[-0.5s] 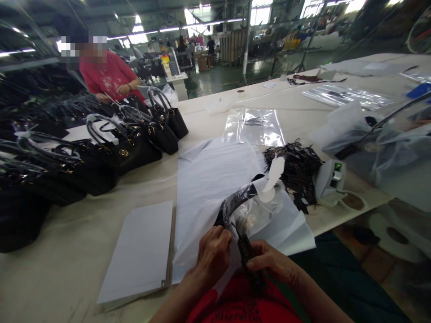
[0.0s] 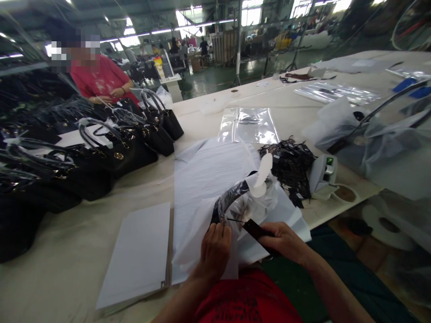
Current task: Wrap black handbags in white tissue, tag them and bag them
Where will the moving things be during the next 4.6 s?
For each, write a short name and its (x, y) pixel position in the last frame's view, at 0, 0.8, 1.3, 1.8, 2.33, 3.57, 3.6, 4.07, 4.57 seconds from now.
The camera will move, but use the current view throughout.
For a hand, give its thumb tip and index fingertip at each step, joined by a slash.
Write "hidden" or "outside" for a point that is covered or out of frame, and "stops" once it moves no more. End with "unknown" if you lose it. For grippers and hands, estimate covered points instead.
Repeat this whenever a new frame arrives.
white tissue wrap: (229, 224) (235, 228) (242, 215) (242, 215) (242, 215) (242, 215) (242, 215) (249, 223) (249, 219)
dark hang tag with gold lettering: (261, 237) (236, 230) (231, 223) (230, 220) (230, 221) (242, 272) (246, 273) (267, 260) (258, 244)
left hand: (223, 230)/(229, 238) (224, 251)/(225, 257) (227, 261)/(230, 246) (227, 248)/(230, 240) (223, 238)/(226, 235) (240, 307)/(251, 302) (240, 307)/(251, 302) (220, 249)/(221, 254) (196, 235)/(197, 244)
right hand: (259, 243)/(263, 245) (233, 233)/(232, 227) (230, 225)/(227, 219) (229, 240)/(223, 237) (226, 239)/(235, 229) (240, 236)/(239, 253) (240, 238)/(239, 253) (249, 236)/(251, 241) (244, 236)/(252, 242)

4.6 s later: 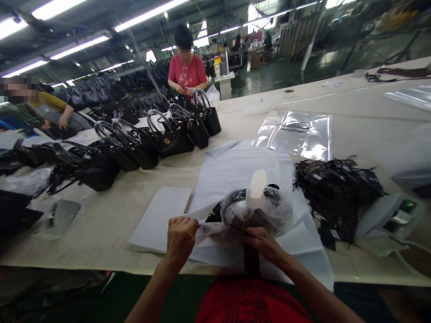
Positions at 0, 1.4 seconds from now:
black handbag with gold emblem: (246, 217) (331, 177)
white tissue wrap: (239, 226) (306, 190)
dark hang tag with gold lettering: (251, 257) (299, 193)
left hand: (198, 221)/(196, 229) (235, 193)/(212, 166)
right hand: (240, 243)/(246, 252) (391, 32)/(411, 39)

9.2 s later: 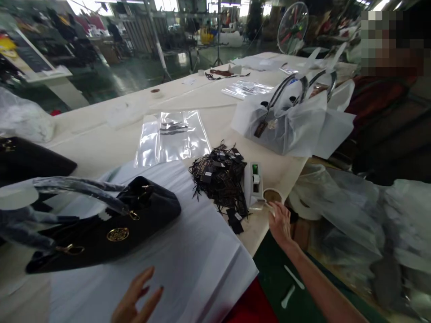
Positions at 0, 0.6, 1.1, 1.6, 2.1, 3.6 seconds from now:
white tissue wrap: (175, 269) (151, 298) (166, 281) outside (108, 294) (97, 243)
left hand: (161, 296)/(157, 277) (190, 309)/(191, 308) outside/(183, 314) (123, 310)/(135, 312) (62, 259)/(73, 262) (68, 232)/(80, 229)
right hand: (269, 213)/(265, 204) (226, 251)/(233, 253) (202, 303)/(204, 303) (168, 285)/(173, 283) (57, 238)/(58, 193) (100, 231)/(94, 224)

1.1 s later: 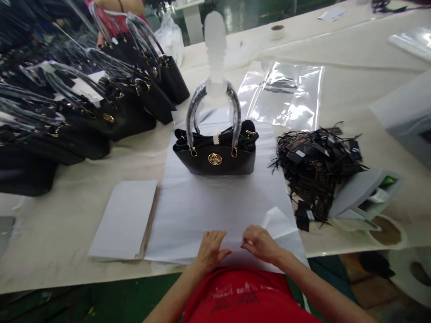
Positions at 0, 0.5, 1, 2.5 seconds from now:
white tissue wrap: (226, 211) (221, 232) (207, 192) (211, 156)
left hand: (226, 248)/(227, 238) (209, 207)/(212, 213) (197, 152)/(198, 159) (204, 136)/(207, 139)
right hand: (244, 244)/(245, 246) (242, 217)/(243, 219) (222, 133)/(234, 95) (223, 148)/(218, 140)

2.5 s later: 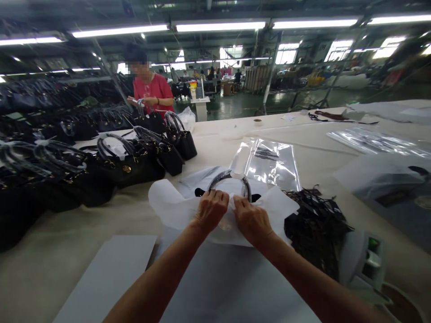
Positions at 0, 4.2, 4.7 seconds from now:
black handbag with gold emblem: (228, 211) (233, 280) (215, 270)
white tissue wrap: (226, 214) (232, 285) (224, 275)
left hand: (222, 198)/(223, 199) (210, 280)/(226, 274) (207, 285)/(226, 283)
right hand: (239, 209)/(233, 201) (240, 267)/(236, 265) (379, 271)/(377, 269)

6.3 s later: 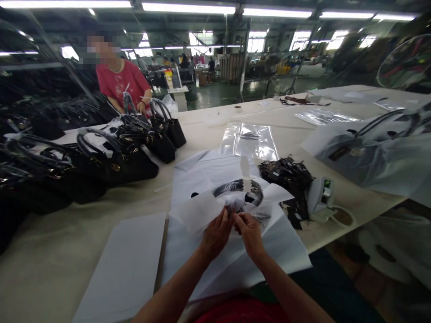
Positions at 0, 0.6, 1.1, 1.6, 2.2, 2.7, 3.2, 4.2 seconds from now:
dark hang tag with gold lettering: hidden hidden hidden hidden (296, 219) (308, 213) (334, 184) (287, 230)
small strip of tape: (233, 214) (229, 204) (230, 212) hidden hidden hidden hidden hidden
left hand: (227, 225)/(233, 213) (224, 224)/(231, 211) (224, 225)/(231, 214) (227, 222)/(228, 208) (227, 250)/(235, 244) unknown
right hand: (234, 214)/(234, 222) (229, 203)/(231, 218) (230, 211)/(234, 219) (239, 236)/(244, 245) (308, 219)/(305, 218) (311, 204)/(311, 208) (330, 182)/(328, 183) (293, 235)/(288, 222)

